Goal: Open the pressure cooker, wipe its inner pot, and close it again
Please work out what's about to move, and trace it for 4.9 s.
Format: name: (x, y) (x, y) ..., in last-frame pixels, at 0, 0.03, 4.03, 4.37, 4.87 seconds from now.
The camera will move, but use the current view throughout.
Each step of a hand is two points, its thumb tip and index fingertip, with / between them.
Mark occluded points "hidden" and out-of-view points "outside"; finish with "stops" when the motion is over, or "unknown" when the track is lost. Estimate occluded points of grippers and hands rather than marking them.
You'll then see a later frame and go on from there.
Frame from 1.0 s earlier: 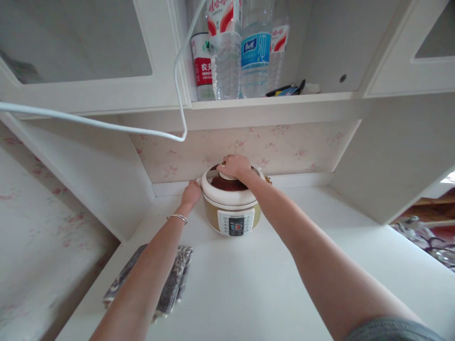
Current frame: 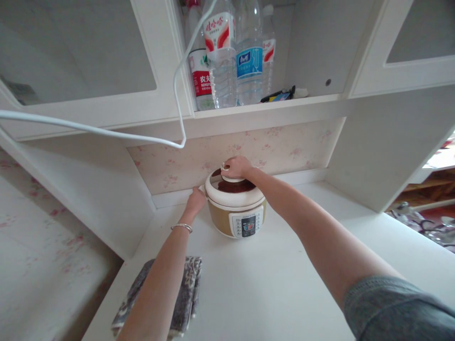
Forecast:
cream and brown cooker lid: (235, 185) (234, 184) hidden (292, 192) (292, 197)

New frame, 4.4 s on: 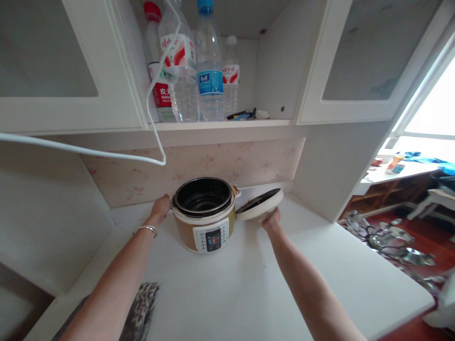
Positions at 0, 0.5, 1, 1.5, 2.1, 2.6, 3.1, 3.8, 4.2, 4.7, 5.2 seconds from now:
cream and brown cooker lid: (259, 205) (260, 210) (267, 215) (261, 211) (259, 210) (265, 216) (257, 223) stops
gold inner pot with black lining: (203, 197) (203, 197) (203, 197) (203, 197) (204, 196) (204, 197) (204, 197) (203, 193) (189, 179) (87, 254) (91, 267)
gray patterned cloth: (139, 313) (139, 313) (139, 313) (139, 313) (139, 313) (139, 313) (139, 313) (139, 313) (139, 313) (139, 313) (115, 331)
left hand: (168, 194)/(171, 201) (167, 194)/(171, 202) (166, 197)/(165, 198) (182, 199)/(176, 204) (182, 202)/(177, 206) (181, 202)/(177, 207) (181, 202)/(178, 207) (179, 193)/(179, 197) (161, 184)/(159, 184) (41, 282)/(43, 273) unknown
right hand: (271, 203)/(263, 202) (273, 216)/(274, 214) (290, 231)/(293, 228) (276, 220)/(279, 213) (275, 214)/(282, 211) (283, 221)/(286, 216) (230, 197)/(236, 202) (223, 181)/(225, 185) (212, 164)/(217, 168) (146, 218)/(142, 229) outside

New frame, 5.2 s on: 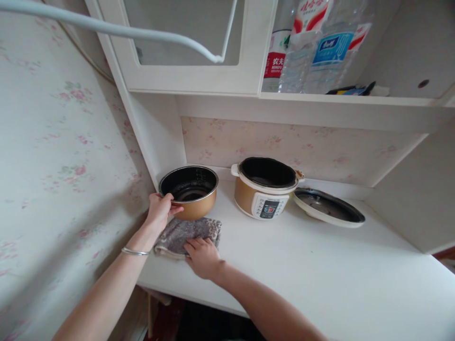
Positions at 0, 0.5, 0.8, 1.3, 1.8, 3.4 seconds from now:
gold inner pot with black lining: (196, 189) (194, 197) (198, 205) stops
gray patterned cloth: (188, 237) (235, 257) (239, 253) (250, 245) (247, 243) (245, 235)
right hand: (188, 260)/(185, 248) (236, 293)/(232, 259) (248, 255)/(233, 243) (265, 236)/(251, 227) (256, 238)/(251, 223) (253, 224)/(251, 215)

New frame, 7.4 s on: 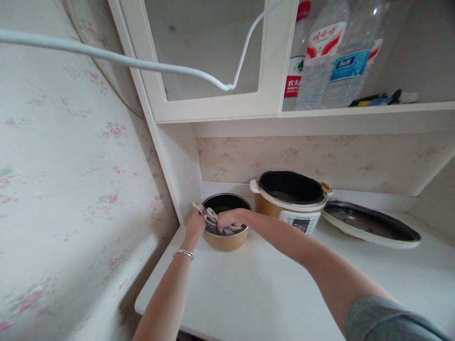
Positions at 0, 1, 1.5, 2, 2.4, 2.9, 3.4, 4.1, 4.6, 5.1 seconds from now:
gray patterned cloth: hidden hidden (214, 215) (237, 209) (243, 197) (248, 223) (248, 226) (248, 230) stops
left hand: (202, 213)/(203, 209) (200, 212)/(204, 206) (201, 212)/(202, 206) (203, 210)/(204, 206) (203, 211)/(202, 207) (200, 217)/(199, 211) (211, 223)/(210, 217) (236, 233)/(238, 223) (204, 224)/(206, 222) (206, 225)/(209, 224)

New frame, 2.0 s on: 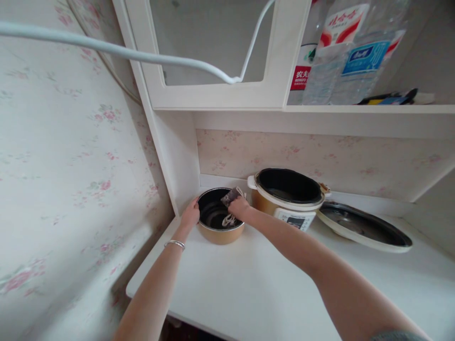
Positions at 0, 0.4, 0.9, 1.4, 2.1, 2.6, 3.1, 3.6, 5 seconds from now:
gray patterned cloth: (232, 204) (240, 192) (243, 218) (243, 221) (243, 225) stops
left hand: (199, 203)/(200, 198) (198, 203)/(198, 199) (195, 209)/(195, 203) (205, 216)/(205, 210) (229, 227)/(233, 217) (199, 216)/(201, 214) (201, 217)/(203, 217) (214, 226)/(215, 229) (232, 227)/(239, 223)
right hand: (233, 213)/(233, 215) (245, 192)/(238, 186) (259, 230)/(252, 211) unknown

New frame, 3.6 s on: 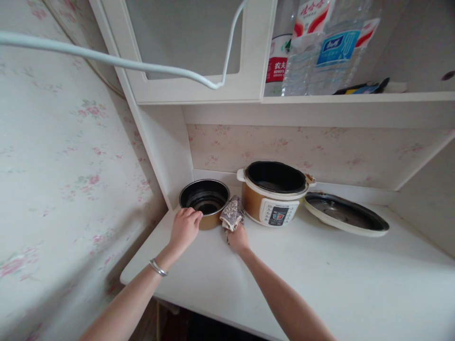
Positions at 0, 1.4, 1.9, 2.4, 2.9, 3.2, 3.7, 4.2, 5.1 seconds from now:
left hand: (201, 216)/(202, 219) (216, 215)/(224, 211) (188, 213)/(192, 210) (215, 215)/(219, 210) (189, 211)/(193, 202) (193, 213)/(196, 211) (231, 223)/(235, 212) (186, 212)/(190, 208) (194, 206)/(198, 199)

